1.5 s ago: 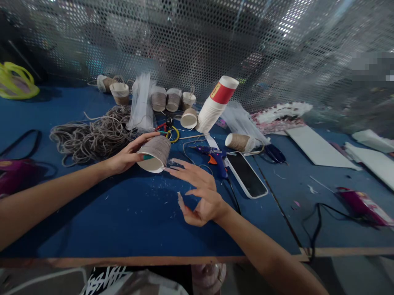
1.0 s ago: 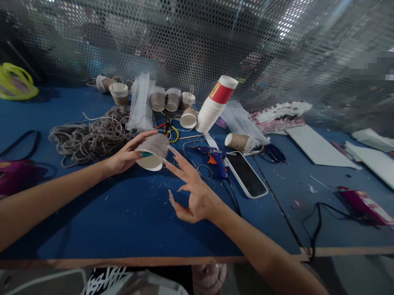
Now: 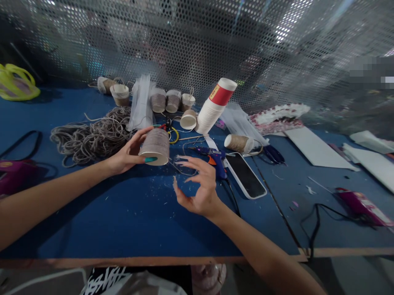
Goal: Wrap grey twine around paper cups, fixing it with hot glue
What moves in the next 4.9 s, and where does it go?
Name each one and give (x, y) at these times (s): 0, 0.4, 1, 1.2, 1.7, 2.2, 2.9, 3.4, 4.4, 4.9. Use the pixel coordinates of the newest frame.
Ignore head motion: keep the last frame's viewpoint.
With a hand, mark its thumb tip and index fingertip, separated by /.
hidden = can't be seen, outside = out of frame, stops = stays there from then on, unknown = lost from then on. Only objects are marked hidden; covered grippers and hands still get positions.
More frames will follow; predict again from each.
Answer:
twine-wrapped paper cup: (155, 147) (160, 155) (161, 156) (162, 157) (142, 134) (146, 137) (153, 142) stops
blue hot glue gun: (215, 158) (215, 158) (215, 158) (215, 158) (215, 158) (211, 154) (198, 156) (195, 157) (202, 155) (213, 147)
grey twine strand: (180, 170) (180, 170) (174, 173) (173, 174) (169, 177) (179, 172) stops
left hand: (157, 161)/(161, 128) (163, 174)/(165, 136) (166, 173)/(168, 132) (166, 176)/(168, 132) (161, 152)/(139, 121) (162, 157)/(141, 124) (161, 159)/(151, 125) stops
right hand: (182, 185)/(190, 179) (173, 187)/(188, 147) (180, 176)/(183, 150) (183, 173)/(182, 148) (200, 169)/(200, 160) (211, 158)/(228, 160) (198, 165)/(214, 165) (198, 167)/(209, 164) (206, 165)/(217, 164) (211, 156)/(226, 156)

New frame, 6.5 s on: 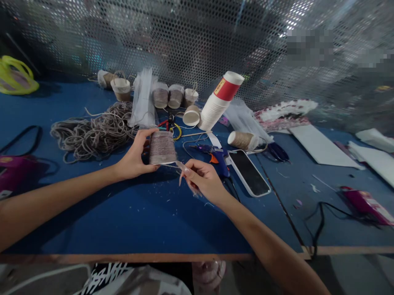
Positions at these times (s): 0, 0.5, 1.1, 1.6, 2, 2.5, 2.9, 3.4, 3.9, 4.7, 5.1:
twine-wrapped paper cup: (163, 148) (164, 151) (163, 153) (164, 153) (163, 157) (162, 155) (161, 154) (162, 149) (159, 145) (161, 146) (164, 149)
grey twine strand: (177, 166) (180, 164) (179, 165) (178, 166) (176, 171) (177, 171) (178, 168) (177, 170) (178, 165) (180, 161) (184, 155)
left hand: (167, 164)/(166, 131) (169, 166)/(170, 135) (170, 166)/(169, 138) (169, 168)/(168, 139) (170, 175)/(174, 138) (170, 174)/(168, 141) (170, 171)/(165, 140) (172, 170)/(166, 131) (170, 164)/(161, 127) (169, 156)/(165, 130) (169, 160)/(166, 128)
right hand: (188, 165)/(191, 177) (188, 161)/(191, 172) (186, 163)/(188, 173) (187, 163)/(188, 176) (184, 169)/(188, 181) (186, 169)/(189, 181) (188, 169)/(185, 170) (187, 169)/(190, 178) (187, 169)/(192, 177) (193, 157)/(195, 171) (196, 152)/(197, 165)

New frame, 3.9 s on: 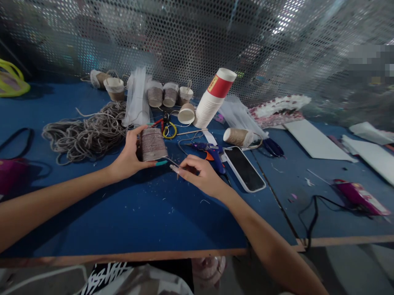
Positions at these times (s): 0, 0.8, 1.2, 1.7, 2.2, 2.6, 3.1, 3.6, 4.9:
twine-wrapped paper cup: (154, 144) (156, 146) (160, 149) (162, 157) (156, 152) (155, 146) (151, 141) (156, 144) (163, 144)
grey twine strand: (174, 163) (176, 159) (179, 154) (183, 151) (182, 148) (181, 148) (179, 150) (179, 156) (187, 145)
left hand: (166, 163)/(155, 126) (164, 154)/(160, 129) (165, 159)/(160, 127) (168, 175)/(167, 137) (166, 163)/(164, 141) (160, 147)/(162, 141) (149, 129)/(165, 139) (154, 134)/(163, 140) (160, 158)/(160, 135)
right hand: (182, 167)/(188, 175) (188, 155)/(190, 169) (191, 150)/(192, 163) (194, 146)/(193, 152) (196, 148)/(192, 163) (198, 149)/(189, 164) (193, 158)/(188, 167) (189, 167)/(188, 173) (201, 154)/(197, 161)

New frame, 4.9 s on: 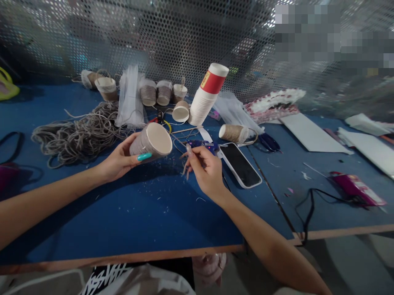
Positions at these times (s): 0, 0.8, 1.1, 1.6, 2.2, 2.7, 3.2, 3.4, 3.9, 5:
twine-wrapped paper cup: (151, 142) (137, 154) (125, 140) (125, 140) (125, 140) (150, 151) (140, 144) (136, 140) stops
grey twine strand: (180, 143) (168, 148) (151, 126) (172, 106) (151, 105) (163, 133) (158, 126) (161, 112) (163, 100) (131, 78)
left hand: (153, 157)/(154, 134) (151, 149)/(162, 134) (176, 142)/(179, 131) (160, 87)/(164, 100) (126, 48)/(136, 42) (167, 155)/(170, 131) unknown
right hand: (195, 151)/(192, 159) (184, 149)/(183, 148) (158, 110)/(154, 111) (198, 98)/(202, 97) (182, 132)/(173, 114) (171, 134)/(172, 138) (161, 120)/(179, 136) (168, 95)/(184, 105) (182, 70)/(185, 83) (173, 121)/(175, 115)

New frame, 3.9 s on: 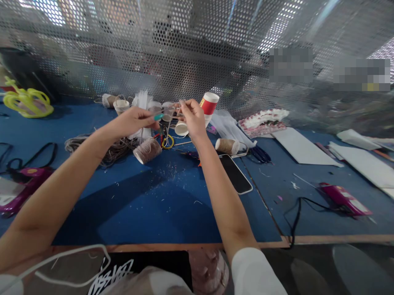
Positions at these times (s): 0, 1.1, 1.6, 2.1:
red and yellow scissors: (165, 139) (165, 139) (163, 138) (176, 134)
grey twine strand: (169, 120) (147, 106) (139, 122) (160, 132)
left hand: (164, 119)/(164, 128) (131, 77)/(131, 68) (118, 107)/(101, 101) (160, 139)/(164, 135)
right hand: (185, 99)/(187, 108) (176, 135)/(178, 130) (166, 146)/(172, 138) (181, 131)/(183, 132)

